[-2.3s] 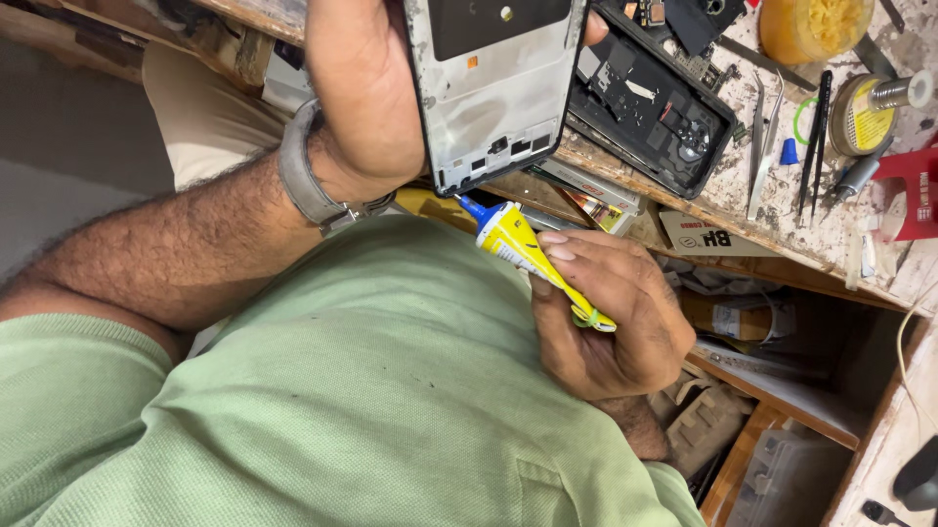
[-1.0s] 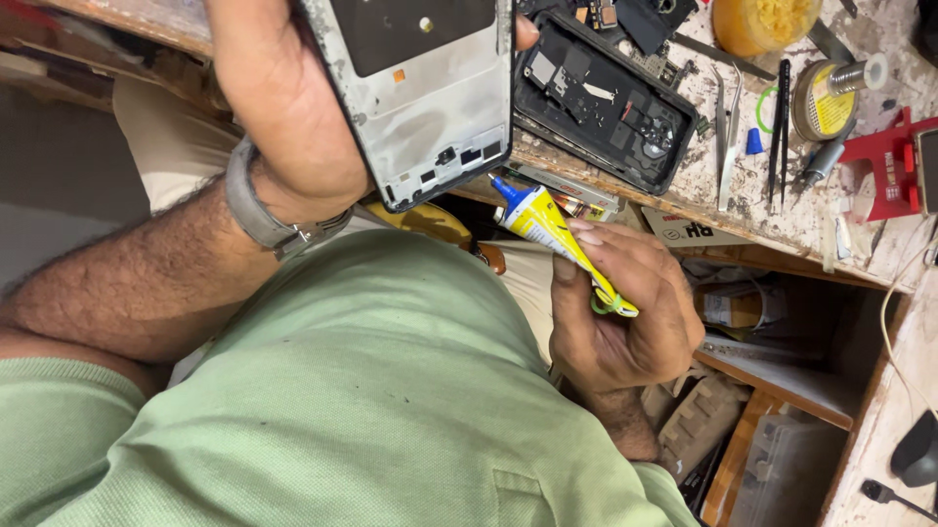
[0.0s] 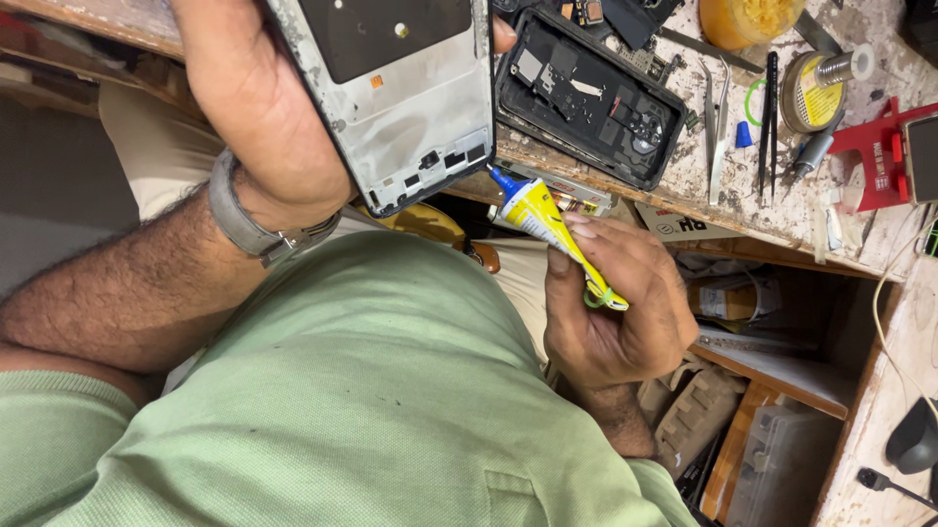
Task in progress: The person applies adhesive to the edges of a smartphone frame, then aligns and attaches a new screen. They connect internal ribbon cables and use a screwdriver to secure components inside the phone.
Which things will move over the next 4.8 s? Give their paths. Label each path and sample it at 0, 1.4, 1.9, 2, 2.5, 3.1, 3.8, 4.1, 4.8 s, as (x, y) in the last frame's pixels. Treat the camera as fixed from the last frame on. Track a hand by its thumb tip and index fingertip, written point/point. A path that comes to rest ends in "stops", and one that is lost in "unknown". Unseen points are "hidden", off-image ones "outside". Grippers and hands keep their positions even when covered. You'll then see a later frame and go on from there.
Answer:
silver and black smartphone frame: (400, 59) (423, 88) (442, 118) (441, 116) (469, 131) (502, 169) (551, 217) (588, 249) (464, 84)
yellow glue tube: (548, 228) (543, 237) (537, 260) (532, 261) (562, 252) (559, 297) (596, 328) (619, 345) (713, 140)
left hand: (310, 8)/(425, 18) (364, 49)/(425, 14) (399, 95)/(448, 41) (390, 98)/(450, 44) (391, 100)/(480, 60) (429, 132)/(519, 109) (466, 200)/(554, 158) (534, 244)/(599, 184) outside
right hand: (558, 238)/(589, 236) (553, 248)/(583, 247) (547, 267)/(574, 265) (542, 270)/(572, 265) (571, 261)/(599, 258) (571, 303)/(598, 301) (603, 333)/(628, 335) (622, 343)/(650, 346) (730, 168)/(757, 152)

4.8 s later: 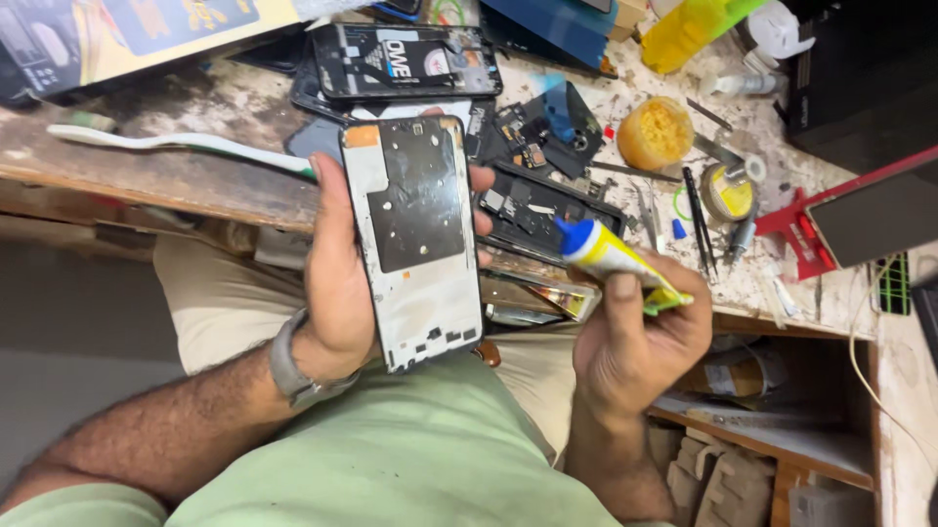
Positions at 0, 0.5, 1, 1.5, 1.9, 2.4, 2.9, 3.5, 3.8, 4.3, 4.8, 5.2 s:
silver and black smartphone frame: (416, 243) (445, 289) (460, 297) (461, 296) (467, 298) (469, 296) (470, 297) (472, 295) (475, 295) (475, 293) (484, 285) (479, 273)
yellow glue tube: (616, 261) (574, 242) (560, 245) (559, 243) (566, 244) (573, 247) (569, 247) (570, 245) (574, 246) (572, 245) (566, 246) (557, 246)
left hand: (317, 157)/(448, 119) (363, 187)/(487, 182) (384, 202)/(498, 219) (389, 203)/(496, 194) (399, 210)/(500, 189) (400, 214)/(499, 187) (401, 221)/(492, 191) (405, 222)/(497, 187) (410, 228)/(501, 187) (415, 242)/(493, 184) (436, 268)/(481, 190) (434, 259)/(472, 178)
right hand: (632, 280)/(650, 267) (578, 251)/(606, 252) (566, 258)/(586, 249) (567, 254)/(584, 248) (572, 254)/(593, 248) (578, 254)/(604, 254) (574, 257)/(599, 255) (577, 255)/(601, 253) (582, 254)/(605, 255) (579, 253)/(602, 254) (573, 260)/(594, 255) (566, 261)/(587, 257)

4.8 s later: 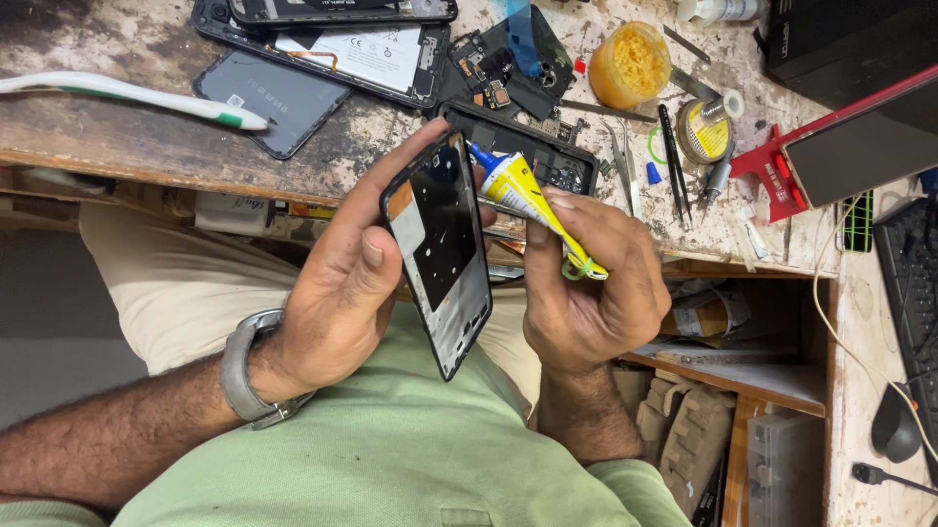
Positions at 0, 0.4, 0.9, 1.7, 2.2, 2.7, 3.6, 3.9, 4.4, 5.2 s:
silver and black smartphone frame: (440, 253) (433, 241) (418, 226) (417, 221) (406, 209) (387, 192) (357, 170) (349, 161) (332, 149) (315, 149)
yellow glue tube: (531, 202) (521, 202) (506, 200) (505, 207) (501, 209) (496, 211) (487, 218) (486, 222) (490, 227) (492, 240)
left hand: (378, 240)/(430, 141) (375, 230)/(418, 128) (351, 211)/(396, 114) (344, 201)/(392, 114) (326, 178)/(375, 83) (294, 163)/(352, 80) (226, 127)/(324, 97) (218, 115)/(314, 82) (203, 107)/(291, 77) (167, 109)/(242, 70)
right hand: (540, 216)/(562, 211) (532, 218)/(554, 213) (518, 216)/(540, 207) (515, 221)/(537, 215) (511, 226)/(533, 218) (506, 226)/(526, 217) (498, 235)/(517, 228) (499, 236)/(517, 229) (502, 240)/(518, 234) (503, 253)/(520, 244)

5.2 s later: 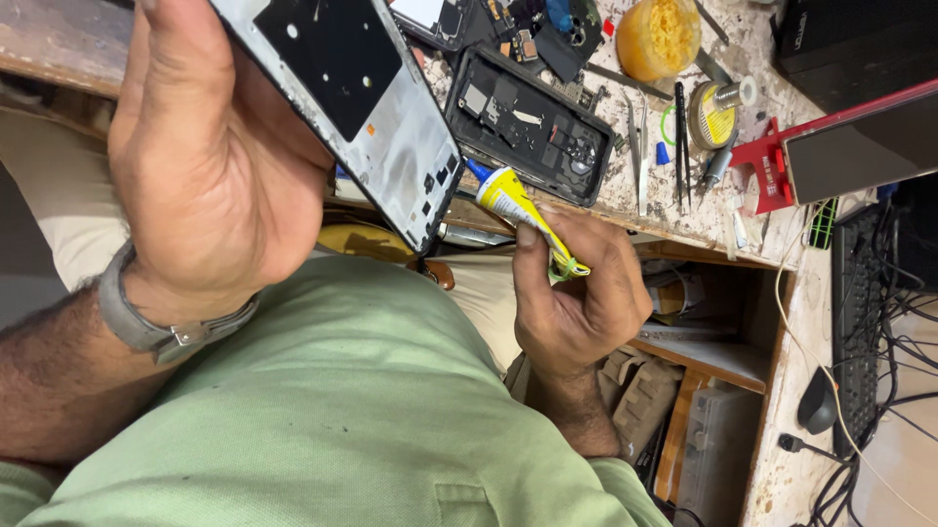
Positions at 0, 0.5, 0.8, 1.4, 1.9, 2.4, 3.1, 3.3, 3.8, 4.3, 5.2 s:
silver and black smartphone frame: (340, 81) (303, 134) (416, 159) (451, 179) (442, 188) (442, 159) (436, 134) (433, 130) (444, 132) (438, 152) (436, 154)
yellow glue tube: (519, 209) (537, 202) (502, 203) (508, 242) (517, 203) (510, 196) (500, 186) (493, 200) (505, 173) (494, 212) (493, 202)
left hand: outside (186, 10)/(362, 11) (296, 32)/(464, 58) (356, 38)/(499, 69) (361, 57)/(489, 60) (356, 12)/(490, 61) outside/(495, 40) outside/(493, 38) outside/(505, 37) outside/(502, 44) (358, 7)/(485, 41)
right hand: (527, 224)/(551, 217) (537, 220)/(573, 220) (485, 197)/(499, 188) (459, 341)/(532, 169) (423, 360)/(492, 158) (429, 347)/(483, 155) (414, 405)/(424, 244) (403, 409)/(399, 254) (406, 371)/(424, 191) (396, 401)/(399, 231) (390, 381)/(401, 221)

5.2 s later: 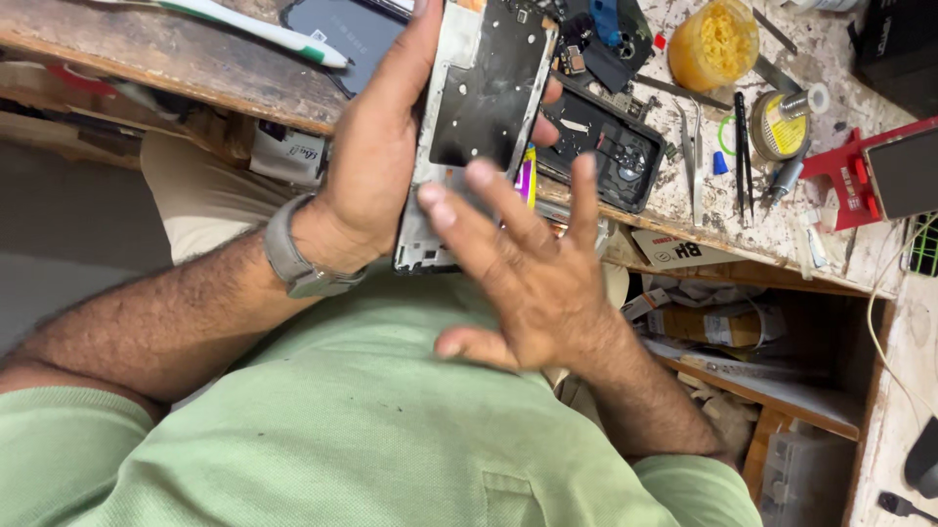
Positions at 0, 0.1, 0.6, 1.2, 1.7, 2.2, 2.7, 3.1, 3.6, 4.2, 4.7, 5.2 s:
silver and black smartphone frame: (475, 135) (481, 126) (478, 125) (438, 169) (490, 210) (484, 216) (483, 212) (460, 206) (476, 113) (508, 113) (498, 93) (501, 90)
yellow glue tube: (526, 179) (526, 189) (533, 181) (546, 207) (586, 246) (575, 254) (571, 250) (551, 257) (778, 162) (738, 170) stops
small blue glue cap: (720, 164) (720, 164) (720, 164) (691, 162) (659, 160) (614, 157) (607, 153) (590, 159) (852, 92) (790, 95) (735, 98) (735, 98)
left hand: (410, 7)/(520, 32) (410, 1)/(524, 22) outside/(543, 19) outside/(523, 53) (453, 71)/(572, 119) (445, 84)/(566, 125) (454, 81)/(564, 120) (412, 63)/(531, 112) outside/(534, 29) outside/(560, 32) outside/(541, 25) outside
right hand: (427, 344)/(443, 197) (434, 319)/(459, 176) (439, 361)/(442, 284) (719, 173)/(732, 156) (678, 172)/(680, 160) (639, 162)/(629, 146) (631, 157)/(619, 138) (589, 170)/(598, 138) (766, 115)/(885, 69) (537, 245)/(578, 97) (471, 316)/(467, 183) (458, 296)/(447, 163)

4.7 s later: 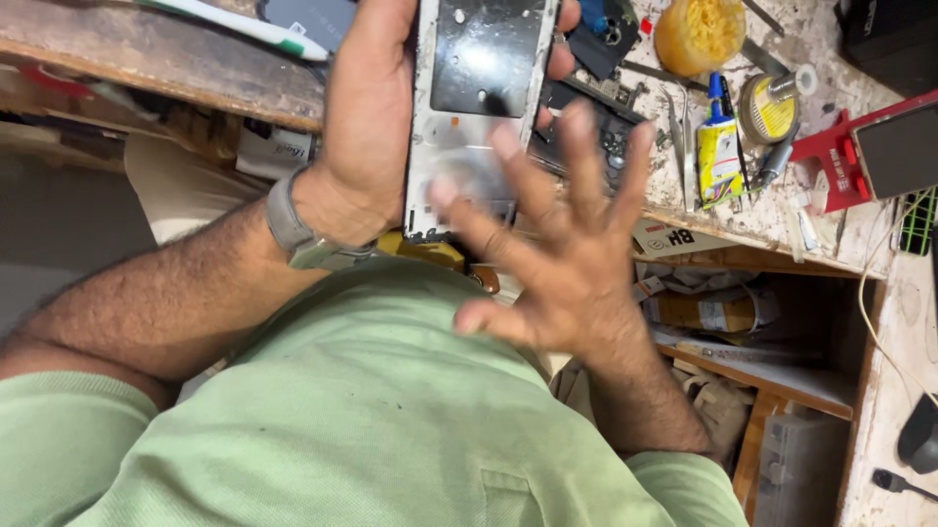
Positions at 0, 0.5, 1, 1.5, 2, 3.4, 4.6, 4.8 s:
silver and black smartphone frame: (476, 85) (479, 82) (476, 86) (473, 91) (464, 78) (458, 82) (442, 66) (452, 76)
left hand: outside/(517, 14) outside outside/(525, 3) outside outside/(496, 3) outside outside outside
right hand: (457, 313)/(450, 178) (443, 293)/(428, 158) (442, 288)/(432, 155) (459, 276)/(449, 151) (444, 287)/(430, 169) (451, 186)/(597, 46) (468, 204)/(439, 156) (463, 197)/(438, 154)

